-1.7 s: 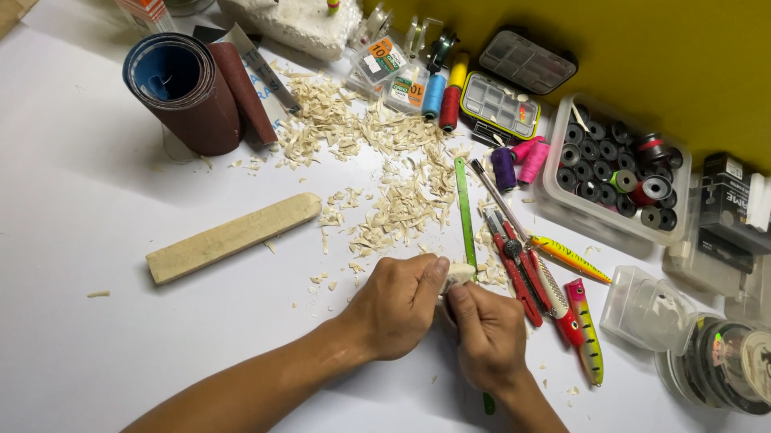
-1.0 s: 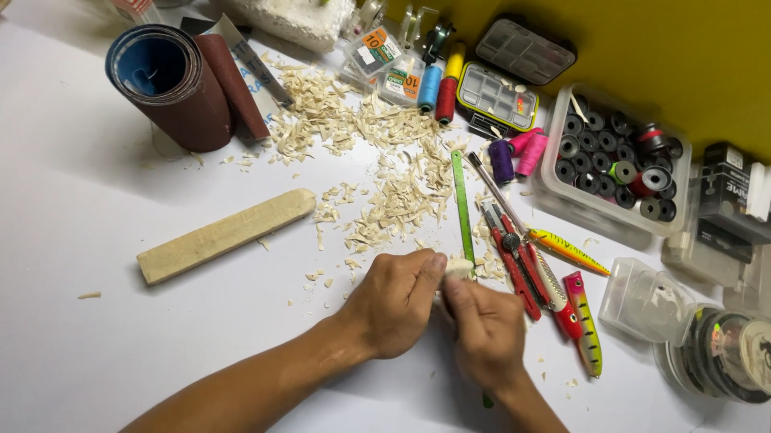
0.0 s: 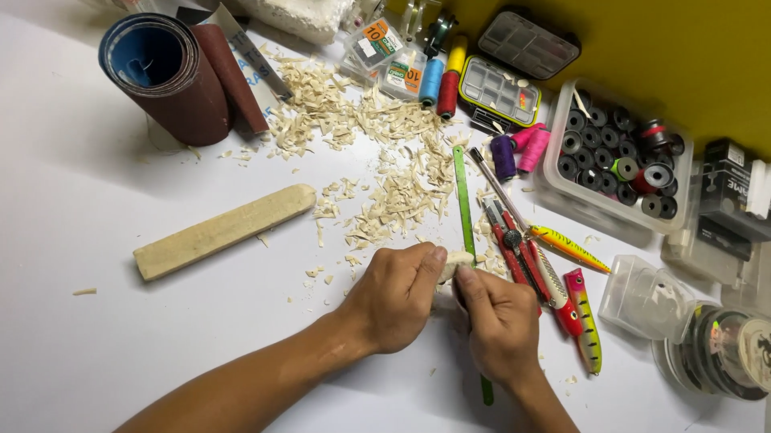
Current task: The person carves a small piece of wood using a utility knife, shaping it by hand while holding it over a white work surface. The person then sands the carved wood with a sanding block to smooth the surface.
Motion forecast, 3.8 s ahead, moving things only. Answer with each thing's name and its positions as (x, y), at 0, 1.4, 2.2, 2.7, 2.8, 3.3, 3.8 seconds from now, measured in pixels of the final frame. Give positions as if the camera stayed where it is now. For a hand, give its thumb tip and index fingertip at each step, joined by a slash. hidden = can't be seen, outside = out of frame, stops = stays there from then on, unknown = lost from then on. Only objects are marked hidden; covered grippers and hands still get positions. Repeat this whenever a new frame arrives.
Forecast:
folded piece of reddish-brown sandpaper: (458, 298) (458, 303) (446, 304) (453, 299) (452, 299) (447, 301) (442, 304)
right hand: (464, 271)/(478, 321) (467, 270)/(475, 322) (456, 276)/(471, 328) (460, 272)/(469, 324) (436, 294)/(453, 337) (443, 287)/(454, 333) (450, 282)/(459, 330)

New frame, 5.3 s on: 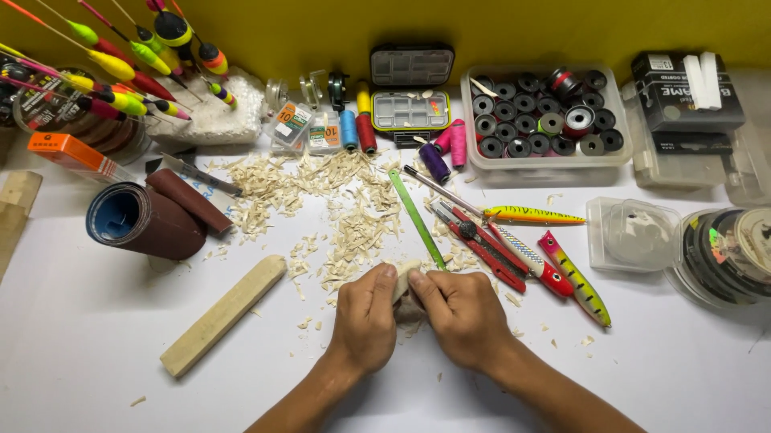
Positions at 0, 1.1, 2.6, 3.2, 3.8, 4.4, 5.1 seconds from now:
folded piece of reddish-brown sandpaper: (410, 309) (401, 318) (401, 323) (406, 315) (408, 314) (399, 322) (408, 316)
right hand: (414, 276)/(441, 316) (399, 299)/(427, 334) (399, 300)/(428, 339) (408, 285)/(433, 324) (410, 276)/(440, 318) (397, 300)/(423, 339) (408, 282)/(435, 324)

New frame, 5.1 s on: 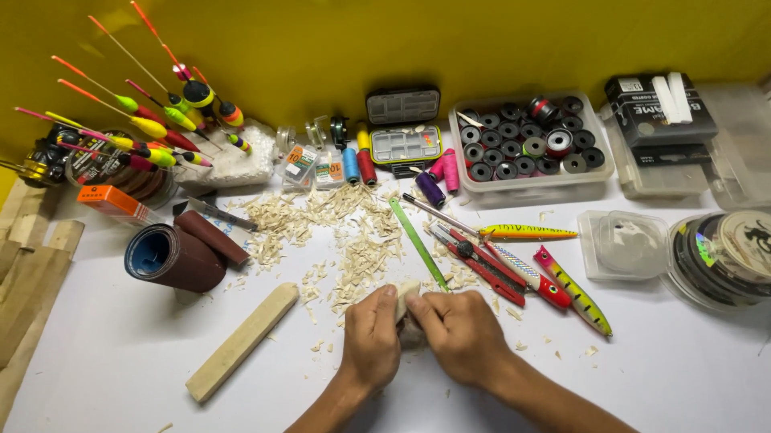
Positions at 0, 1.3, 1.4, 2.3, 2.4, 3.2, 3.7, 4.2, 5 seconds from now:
right hand: (409, 299)/(437, 338) (398, 321)/(423, 354) (411, 292)/(441, 330) (398, 321)/(423, 352) (411, 294)/(435, 331) (401, 317)/(426, 350) stops

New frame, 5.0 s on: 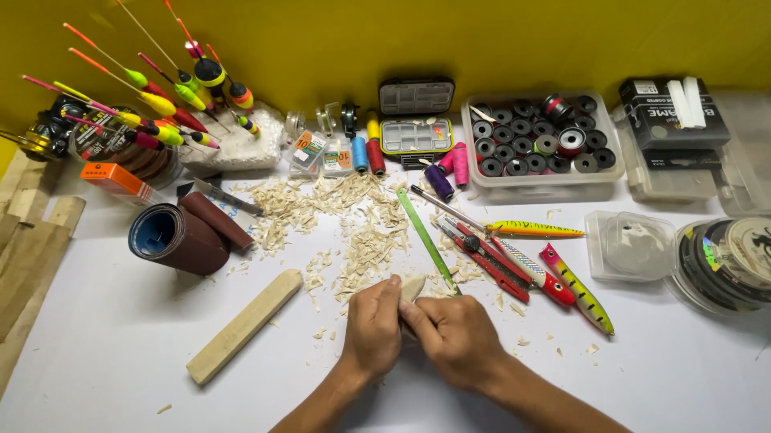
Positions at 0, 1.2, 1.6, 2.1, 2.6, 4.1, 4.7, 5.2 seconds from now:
right hand: (404, 308)/(429, 342) (410, 302)/(430, 337) (417, 289)/(438, 326) (412, 290)/(440, 328) (414, 293)/(438, 328) (413, 294)/(434, 329) (407, 311)/(429, 340) (402, 314)/(428, 342)

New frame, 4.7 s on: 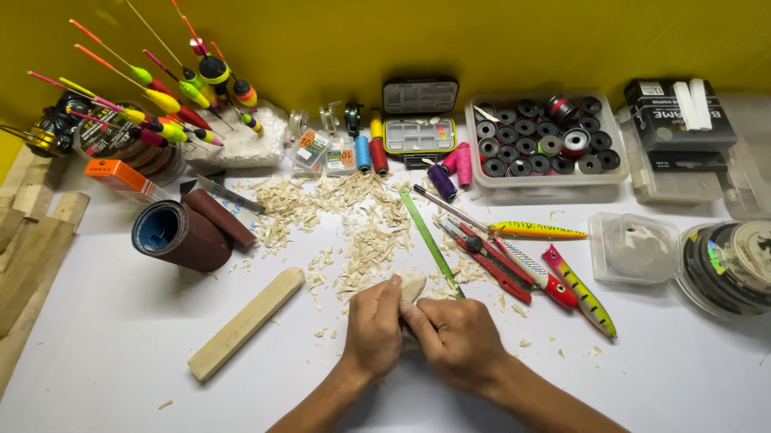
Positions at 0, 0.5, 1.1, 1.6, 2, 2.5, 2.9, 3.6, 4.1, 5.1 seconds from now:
right hand: (408, 311)/(430, 340) (403, 314)/(429, 342) (418, 288)/(441, 325) (416, 289)/(435, 324) (411, 308)/(429, 335) (407, 313)/(429, 342) (418, 293)/(443, 328) (414, 302)/(439, 336) (416, 302)/(438, 336) (408, 310)/(434, 344)

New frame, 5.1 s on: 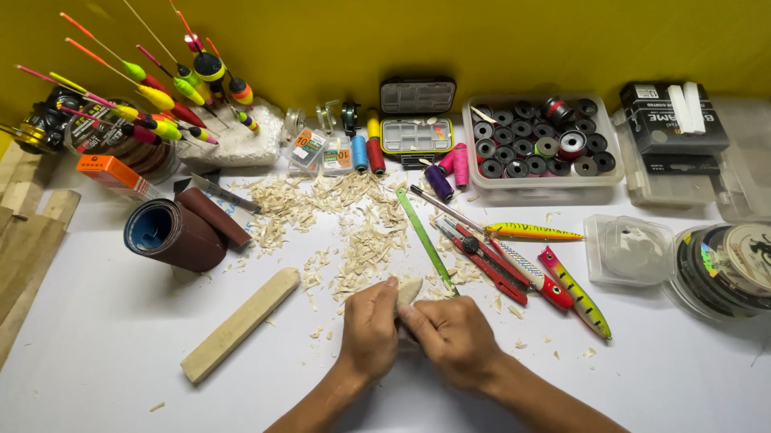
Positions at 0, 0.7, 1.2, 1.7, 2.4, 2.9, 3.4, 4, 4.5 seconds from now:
small carved wooden lure body: (406, 291) (404, 293) (405, 291) (396, 291) (378, 287) (417, 291) (436, 289) (433, 284) (438, 269)
folded piece of reddish-brown sandpaper: (405, 332) (413, 327) (409, 328) (442, 290) (426, 296) (438, 305) (448, 302) stops
left hand: (392, 281)/(389, 321) (393, 280)/(390, 322) (394, 280)/(391, 322) (383, 275)/(389, 313) (370, 287)/(395, 265) (438, 315)/(415, 270) (431, 311)/(426, 290) (390, 285)/(387, 264) (428, 305)/(417, 271)
right hand: (404, 311)/(431, 344) (414, 295)/(443, 332) (412, 298)/(434, 336) (441, 269)/(463, 309) (393, 324)/(417, 262) (439, 286)/(433, 278) (458, 277)/(452, 270) (457, 278)/(458, 264) (460, 269)/(463, 260)

